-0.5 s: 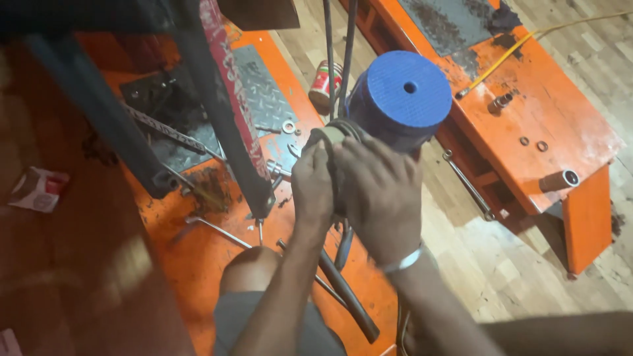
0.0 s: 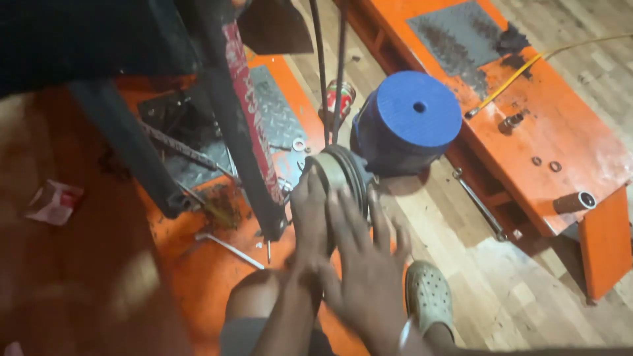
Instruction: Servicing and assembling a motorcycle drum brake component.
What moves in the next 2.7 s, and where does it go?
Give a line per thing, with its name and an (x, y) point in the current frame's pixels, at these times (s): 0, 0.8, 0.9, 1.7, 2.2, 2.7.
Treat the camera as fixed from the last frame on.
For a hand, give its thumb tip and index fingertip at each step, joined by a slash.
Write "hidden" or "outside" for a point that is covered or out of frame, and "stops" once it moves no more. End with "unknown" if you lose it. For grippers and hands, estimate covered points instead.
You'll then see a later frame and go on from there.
drum brake plate with shoes: (336, 186) (335, 182) (343, 186) (365, 198) (371, 219) (372, 207)
left hand: (309, 166)/(333, 164) (323, 201)/(340, 208) (324, 180)/(342, 192) (368, 188)/(366, 197) (363, 220)/(342, 222) (369, 188)/(353, 206)
right hand: (315, 250)/(335, 193) (304, 216)/(322, 160) (319, 241)/(342, 183) (389, 227)/(395, 206) (396, 207)/(368, 201) (438, 211)/(427, 214)

